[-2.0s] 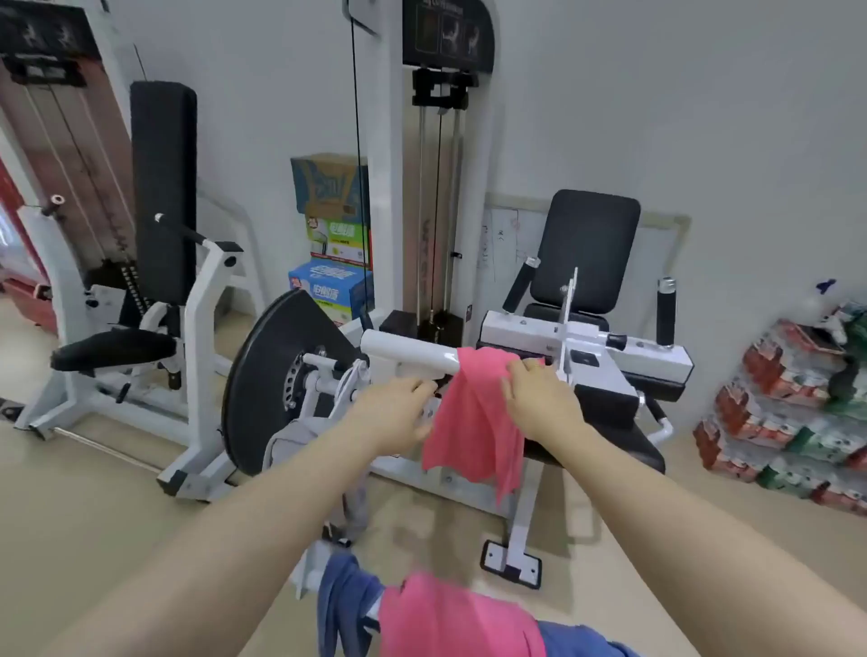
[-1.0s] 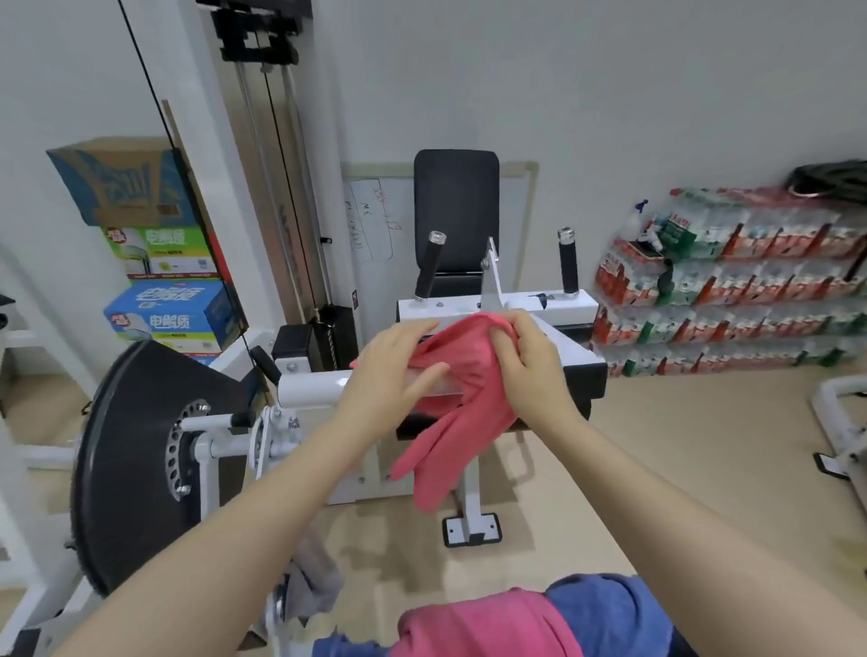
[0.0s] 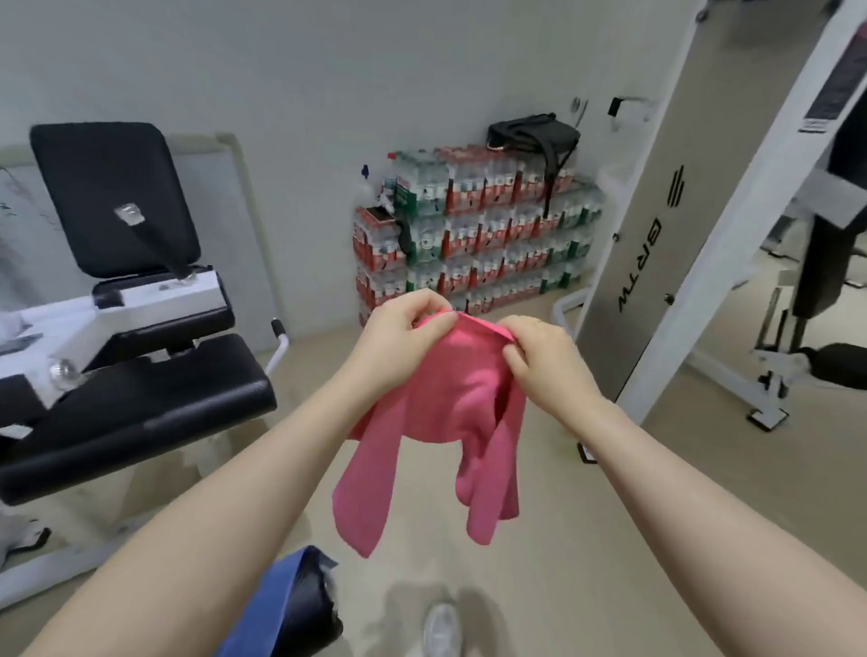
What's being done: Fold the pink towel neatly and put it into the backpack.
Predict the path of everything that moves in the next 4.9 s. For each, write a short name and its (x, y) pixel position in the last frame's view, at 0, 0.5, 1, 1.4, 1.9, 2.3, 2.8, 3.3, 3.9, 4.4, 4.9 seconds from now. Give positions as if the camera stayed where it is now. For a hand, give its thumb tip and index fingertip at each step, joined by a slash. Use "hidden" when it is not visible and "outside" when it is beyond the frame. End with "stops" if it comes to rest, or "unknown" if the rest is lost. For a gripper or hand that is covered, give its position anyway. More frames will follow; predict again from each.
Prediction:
pink towel: (450, 400) (508, 271) (517, 227) (505, 200) (474, 153) (462, 142) (449, 162) (447, 157) (449, 150) (461, 142) (469, 134)
left hand: (454, 315)/(455, 321) (482, 221)/(492, 225) (494, 201)/(496, 201) (460, 196)/(466, 196) (428, 133)/(429, 148) (416, 121)/(419, 124) (405, 136)/(401, 142) (462, 140)/(457, 146) (485, 141)/(477, 152) (491, 145)/(480, 145) (486, 134)/(484, 135)
right hand: (511, 337)/(494, 334) (547, 246)/(528, 243) (562, 184)/(553, 183) (539, 163)/(533, 163) (510, 138)/(507, 139) (486, 118)/(489, 121) (461, 136)/(462, 140) (481, 152)/(477, 149) (479, 135)/(480, 132) (478, 114)/(478, 114) (482, 113)/(483, 112)

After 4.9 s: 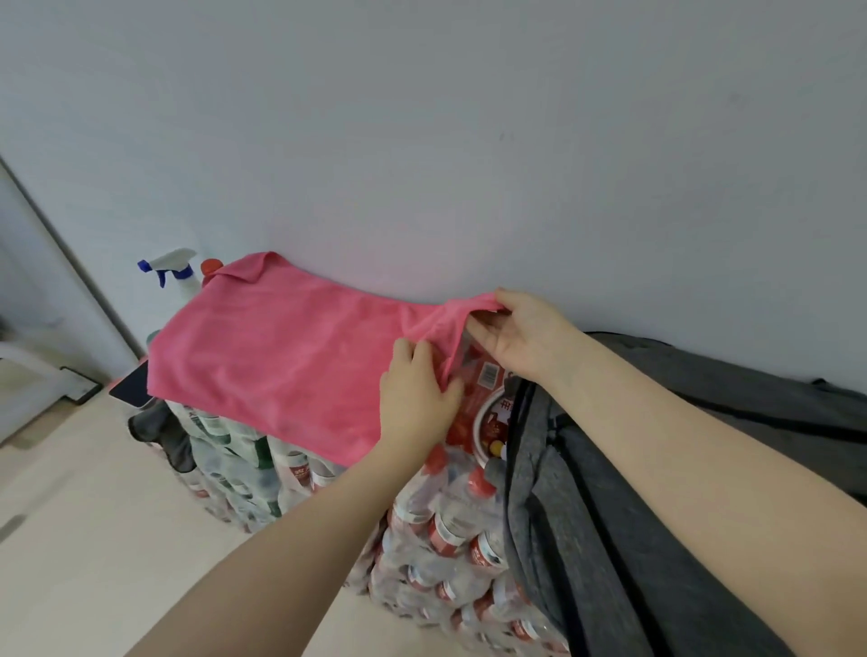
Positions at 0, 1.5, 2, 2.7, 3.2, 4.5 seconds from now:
pink towel: (305, 355) (298, 380) (282, 351) (251, 328) (254, 338) (325, 409)
left hand: (456, 368)/(436, 370) (183, 303)/(194, 306) (212, 256)/(194, 256) (68, 229)/(69, 240) (116, 222)/(111, 226) (378, 350)/(399, 345)
right hand: (488, 289)/(477, 292) (226, 277)/(224, 266) (241, 204)/(234, 211) (216, 201)/(198, 207) (215, 193)/(217, 195) (416, 373)/(406, 376)

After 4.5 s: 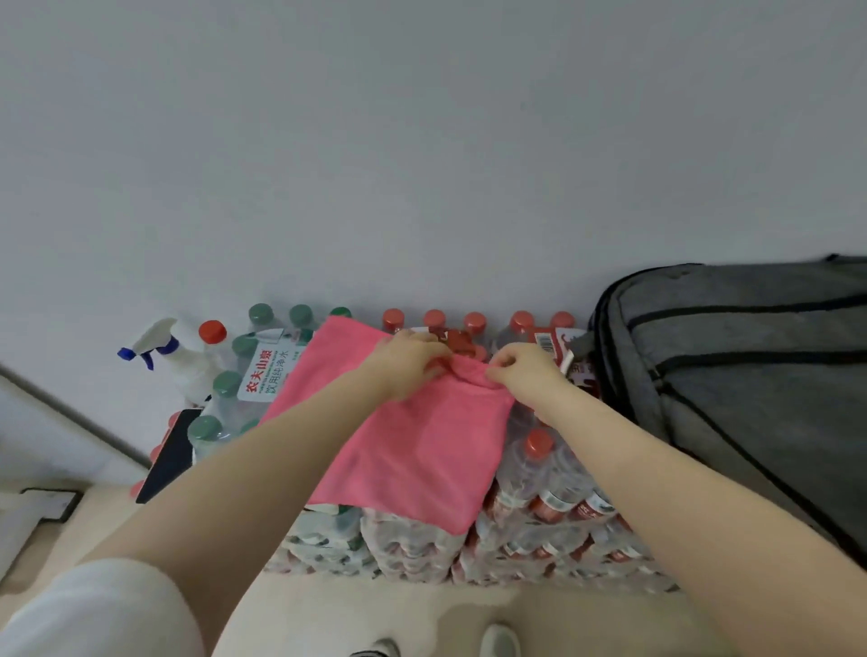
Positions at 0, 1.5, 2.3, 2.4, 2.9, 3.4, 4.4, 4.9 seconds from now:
pink towel: (413, 436) (354, 420) (376, 406) (371, 395) (360, 390) (365, 390) (370, 389) (360, 400)
left hand: (442, 360)/(455, 347) (234, 308)/(233, 318) (293, 301)/(279, 299) (289, 287)/(275, 281) (336, 333)/(334, 317) (331, 388)/(334, 328) (298, 398)/(282, 361) (254, 475)/(257, 466)
right hand: (490, 370)/(487, 377) (491, 326)/(478, 324) (473, 309)/(459, 297) (465, 294)/(450, 289) (376, 324)/(387, 290) (453, 339)/(469, 328) (455, 397)/(481, 380) (475, 453)/(485, 450)

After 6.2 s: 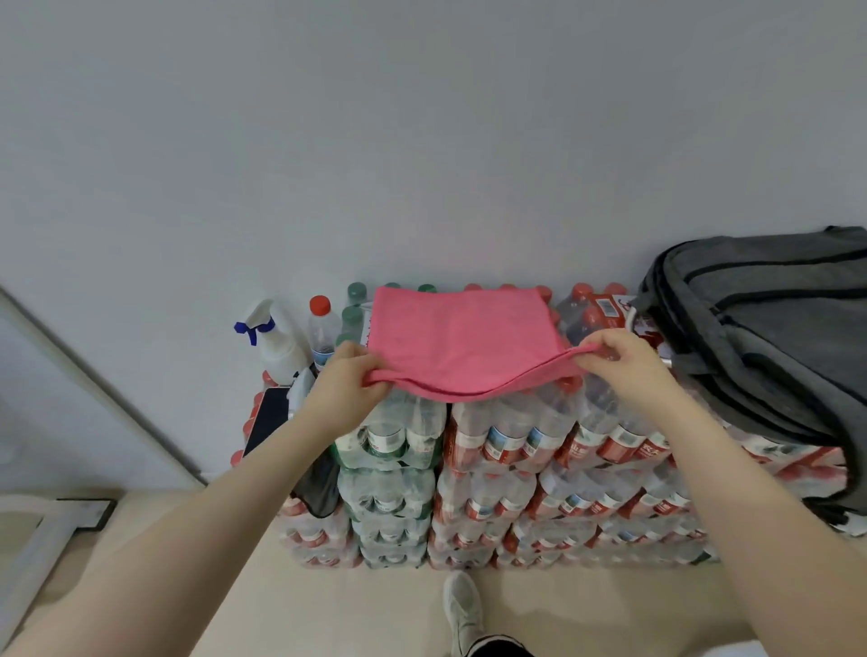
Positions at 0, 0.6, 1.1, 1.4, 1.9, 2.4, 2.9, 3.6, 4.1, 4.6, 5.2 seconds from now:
pink towel: (467, 341) (461, 356) (456, 356) (457, 353) (452, 354) (457, 349) (454, 348) (472, 356) (466, 358) (472, 352) (506, 343)
left hand: (386, 380)/(389, 376) (395, 287)/(389, 297) (380, 273)/(379, 287) (404, 277)/(399, 258) (450, 321)/(414, 283) (472, 318)/(440, 279) (514, 330)/(507, 290) (469, 280)/(467, 264) (440, 294)/(440, 279) (440, 287)/(427, 261) (511, 317)/(516, 295)
right hand: (573, 353)/(570, 351) (533, 283)/(535, 304) (531, 269)/(532, 283) (506, 262)/(515, 250) (486, 298)/(492, 279) (524, 303)/(537, 309) (529, 303)/(524, 300) (502, 284)/(485, 267) (481, 306)/(490, 280) (482, 304)/(492, 284) (505, 304)/(520, 287)

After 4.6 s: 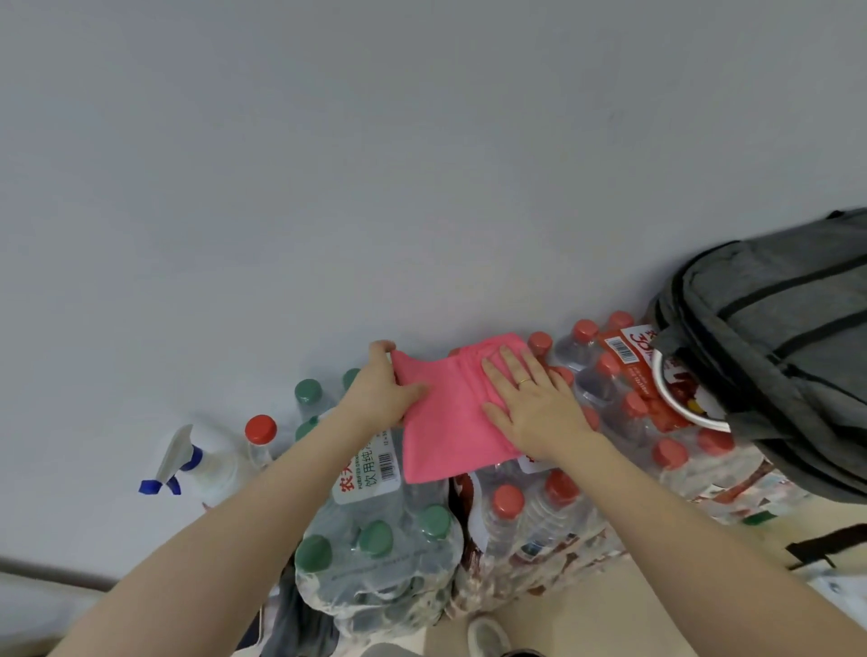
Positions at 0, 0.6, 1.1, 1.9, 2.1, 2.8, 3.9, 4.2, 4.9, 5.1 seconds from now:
pink towel: (461, 409) (499, 391) (513, 398) (438, 367) (438, 367) (438, 367) (445, 378) (498, 347) (715, 294) (698, 305)
gray backpack: (769, 345) (769, 345) (769, 345) outside outside outside outside outside outside outside
left hand: (425, 382)/(397, 343) (524, 404)/(519, 365) (542, 432)/(528, 337) (736, 359)/(756, 309) (799, 292)/(778, 249) outside (603, 411)/(541, 375) (581, 373)/(562, 364) (799, 259)/(763, 245) (764, 262)/(734, 248)
right hand: (488, 402)/(485, 353) (516, 391)/(524, 355) (551, 398)/(562, 363) (826, 406)/(846, 383) outside outside (807, 358)/(751, 317) (798, 361)/(724, 323) (841, 247)/(809, 247) (858, 269)/(843, 250)

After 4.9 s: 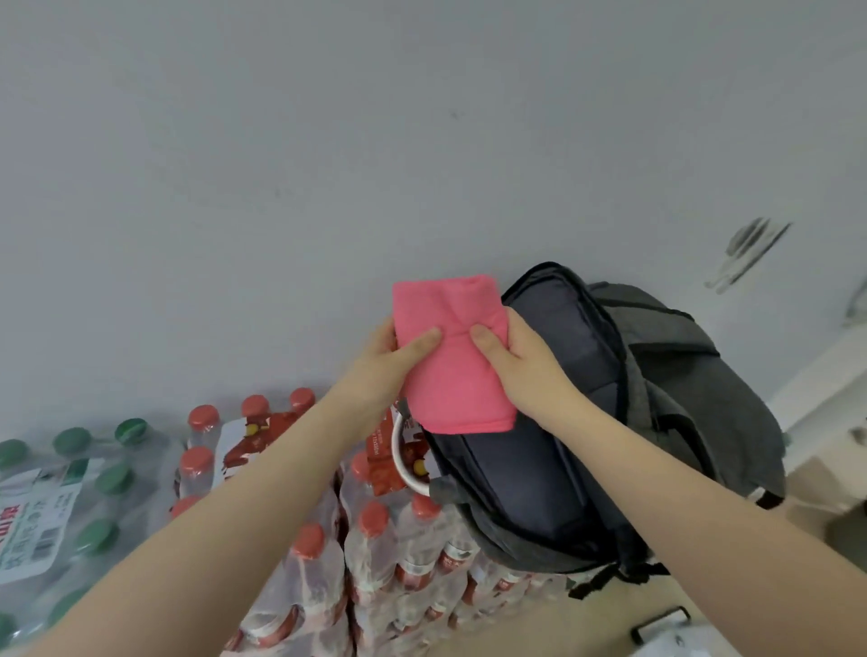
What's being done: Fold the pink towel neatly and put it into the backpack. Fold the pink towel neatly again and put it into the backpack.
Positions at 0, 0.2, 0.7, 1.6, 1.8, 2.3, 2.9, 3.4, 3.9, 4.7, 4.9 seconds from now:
pink towel: (454, 355) (454, 365) (464, 379) (530, 352) (520, 353) (517, 344) (524, 369) hidden hidden hidden hidden
gray backpack: (603, 427) (593, 419) (583, 430) (576, 416) (573, 407) (574, 416) (632, 447) hidden hidden hidden hidden
left hand: (441, 330)/(434, 314) (449, 329)/(442, 314) (489, 350)/(493, 342) (541, 381)/(553, 353) (504, 373)/(514, 338) (518, 361)/(529, 331) (338, 445)/(338, 420) unknown
right hand: (474, 320)/(465, 318) (517, 339)/(540, 319) (554, 361)/(563, 337) (600, 322)/(590, 287) (585, 331)/(578, 286) (546, 358)/(557, 312) (403, 380)/(415, 348) unknown

